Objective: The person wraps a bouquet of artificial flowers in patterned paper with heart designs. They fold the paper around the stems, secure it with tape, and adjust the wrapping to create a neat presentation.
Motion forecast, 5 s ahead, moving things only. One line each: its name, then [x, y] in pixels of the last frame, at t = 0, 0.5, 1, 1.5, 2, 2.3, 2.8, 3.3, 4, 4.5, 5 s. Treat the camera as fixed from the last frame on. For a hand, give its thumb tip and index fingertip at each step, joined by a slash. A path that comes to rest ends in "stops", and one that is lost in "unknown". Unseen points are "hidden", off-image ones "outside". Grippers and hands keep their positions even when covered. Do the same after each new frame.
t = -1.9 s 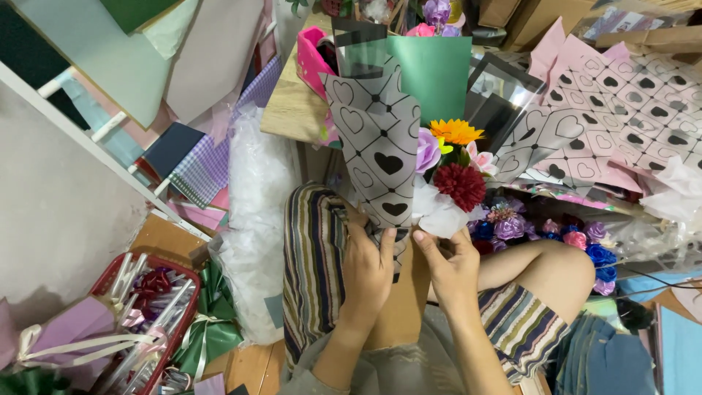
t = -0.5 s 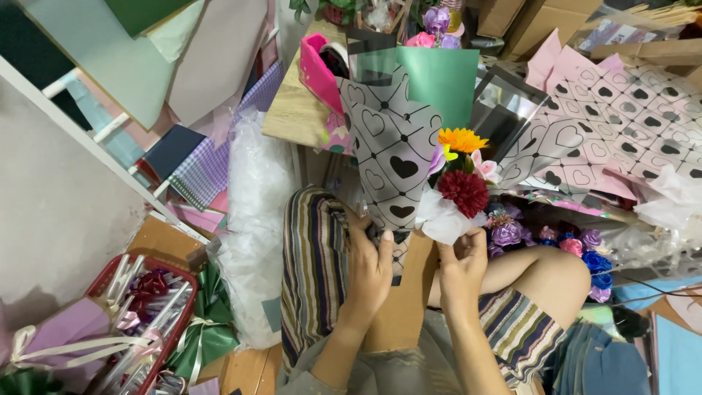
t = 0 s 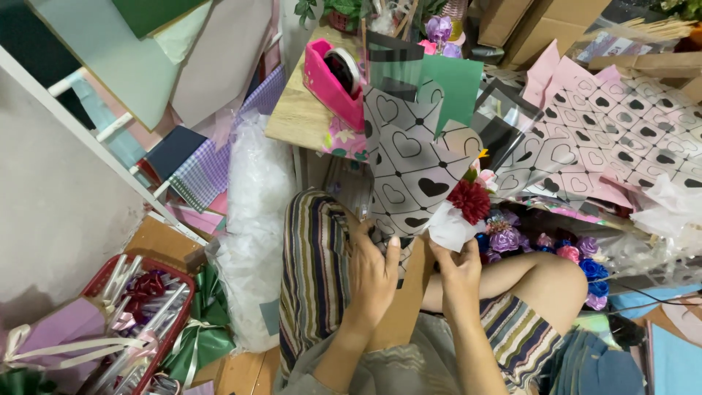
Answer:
artificial flower bouquet with heart-patterned wrap and cardboard base: [433, 191] [444, 199] [451, 202] [434, 202] [427, 204] [418, 204] [413, 206] [384, 201] [237, 194] [254, 189] [258, 185]
left hand: [393, 236]/[369, 220] [400, 244]/[378, 225] [401, 245]/[401, 242] [392, 240]/[391, 249] [397, 250]/[370, 229] [401, 235]/[384, 212] [374, 260]/[373, 236] [356, 248]/[383, 237] [245, 239]/[231, 221] [256, 224]/[234, 225] [259, 219]/[247, 202]
right hand: [432, 239]/[451, 231] [413, 250]/[438, 232] [429, 249]/[436, 241] [422, 251]/[428, 243] [424, 251]/[426, 246] [418, 251]/[422, 246] [409, 268]/[420, 241] [396, 251]/[398, 254] [376, 89]/[370, 80] [349, 73]/[360, 77] [386, 91]/[396, 86]

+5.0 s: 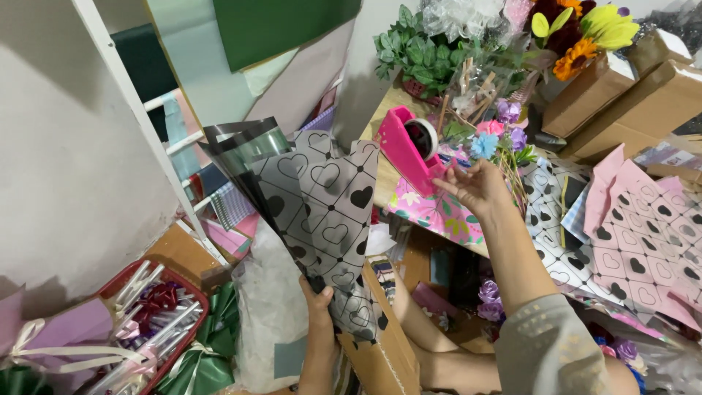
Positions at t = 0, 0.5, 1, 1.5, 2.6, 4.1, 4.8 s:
artificial flower bouquet with heart-patterned wrap and cardboard base: [329, 247] [330, 249] [343, 249] [349, 252] [436, 295] [466, 306] [662, 376]
left hand: [329, 286]/[310, 259] [331, 291]/[303, 277] [339, 290]/[330, 263] [345, 296]/[331, 259] [478, 381]/[416, 323] [470, 387]/[445, 318] outside/[569, 356]
right hand: [469, 177]/[480, 174] [456, 182]/[462, 186] [459, 180]/[462, 185] [474, 204]/[476, 213] outside [553, 386]/[562, 352] outside

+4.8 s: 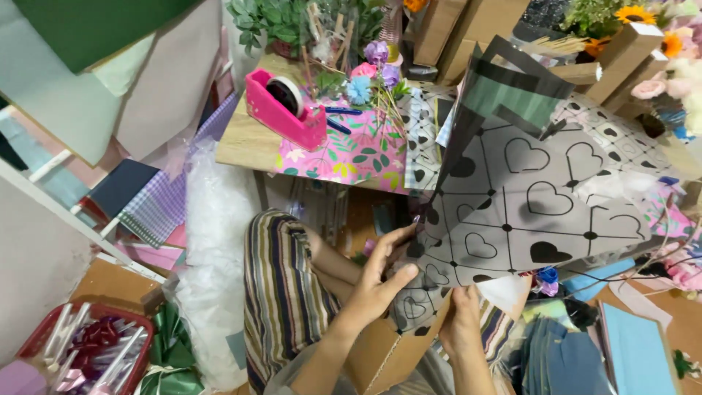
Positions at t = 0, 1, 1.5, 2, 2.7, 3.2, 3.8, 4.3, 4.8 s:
artificial flower bouquet with heart-patterned wrap and cardboard base: [494, 225] [512, 236] [503, 243] [499, 242] [513, 237] [513, 241] [472, 230] [424, 226] [440, 244]
left hand: [414, 267]/[411, 229] [420, 258]/[419, 259] [404, 251]/[404, 254] [402, 260]/[401, 263] [418, 265]/[399, 248] [417, 262]/[414, 257] [416, 305]/[399, 235] [381, 270]/[351, 227] [397, 292]/[364, 241]
right hand: [455, 286]/[453, 279] [462, 294]/[453, 288] [447, 297]/[450, 294] [453, 296]/[450, 296] [462, 297]/[464, 301] [465, 300]/[461, 300] [437, 296]/[437, 277] [511, 319]/[507, 304] [478, 265]/[493, 234]

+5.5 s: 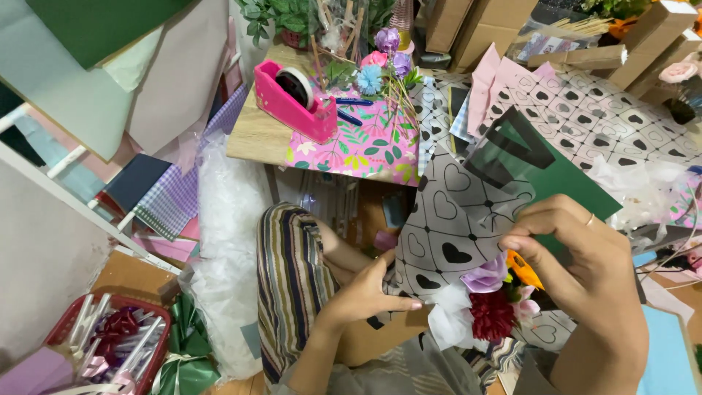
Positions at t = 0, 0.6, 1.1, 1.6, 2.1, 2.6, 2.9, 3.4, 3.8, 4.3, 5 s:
artificial flower bouquet with heart-patterned wrap and cardboard base: [477, 258] [371, 207] [374, 206] [373, 202] [376, 196] stops
translucent heart-patterned wrapping sheet: [559, 115] [559, 115] [559, 115] [553, 131] [546, 143] [548, 136] [556, 133] [554, 128] [540, 129] [544, 133] [549, 145]
left hand: [421, 305]/[406, 252] [362, 254]/[325, 215] [375, 242]/[328, 215] [370, 247]/[344, 224] [372, 261]/[371, 248] [532, 200]/[549, 180] [540, 188]/[548, 173] [542, 181]/[548, 168] [537, 169]/[538, 157] [514, 184]/[529, 169] [546, 187]/[542, 188]
right hand: [508, 240]/[514, 243] [682, 227]/[689, 193] [537, 186]/[547, 197] [550, 185]/[549, 189] [562, 194]/[561, 196] [548, 207]/[545, 210] [580, 198]/[583, 185] [556, 189]/[553, 188] [551, 179]/[548, 182] [551, 187]/[549, 186] [547, 181]/[543, 185]

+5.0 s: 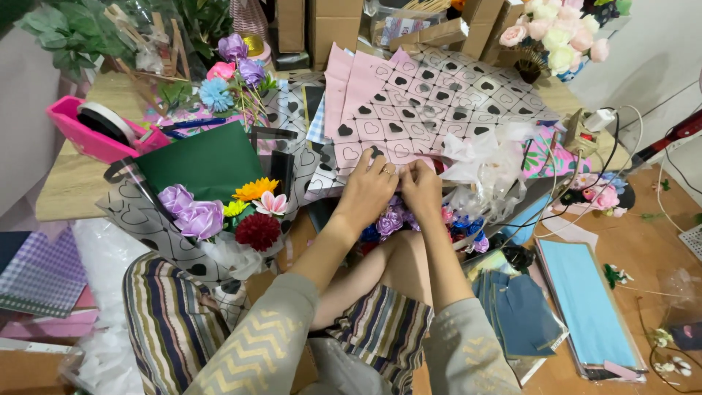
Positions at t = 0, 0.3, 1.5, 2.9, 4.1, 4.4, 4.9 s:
translucent heart-patterned wrapping sheet: [395, 132] [394, 133] [339, 213] [217, 299] [308, 287] [306, 261] [368, 285]
left hand: [393, 178]/[390, 180] [388, 179]/[387, 181] [272, 152]/[278, 142] [158, 246]/[159, 237] [219, 259]/[220, 249] [218, 270]/[220, 258] [286, 303]/[293, 293]
right hand: [405, 168]/[404, 171] [403, 165]/[403, 166] [410, 165]/[419, 159] [476, 194]/[482, 197] [478, 188]/[495, 187] [466, 201]/[482, 188] [318, 321]/[328, 309]

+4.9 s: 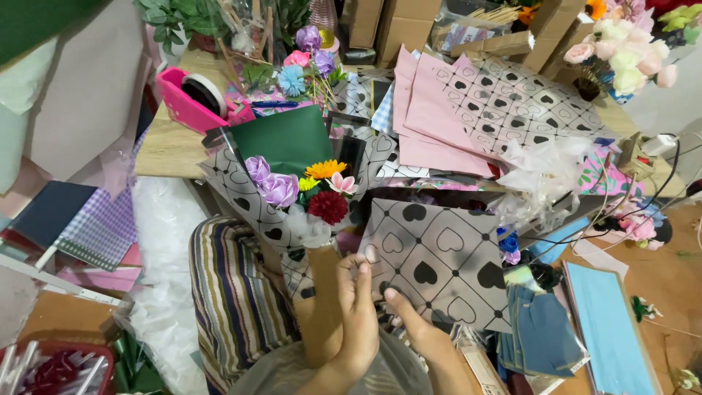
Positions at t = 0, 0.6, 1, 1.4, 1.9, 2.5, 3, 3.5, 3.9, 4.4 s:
translucent heart-patterned wrapping sheet: [437, 263] [448, 270] [401, 271] [375, 243] [350, 250] [360, 238] [348, 236] [396, 251] [375, 244] [339, 243]
left hand: [363, 269]/[366, 262] [390, 271]/[403, 246] [366, 259]/[367, 245] [323, 213]/[349, 198] [317, 208]/[338, 181] [345, 218]/[358, 196] [340, 220]/[352, 216] [396, 256]/[390, 278] [371, 241]/[354, 267] [318, 246]/[332, 230]
right hand: [389, 289]/[388, 284] [438, 320]/[430, 320] [425, 303]/[419, 279] [424, 310]/[430, 270] [419, 312]/[405, 288] [418, 303]/[406, 274] [423, 351]/[399, 299] [388, 279]/[393, 257] [374, 298]/[383, 300] [381, 300]/[381, 304]

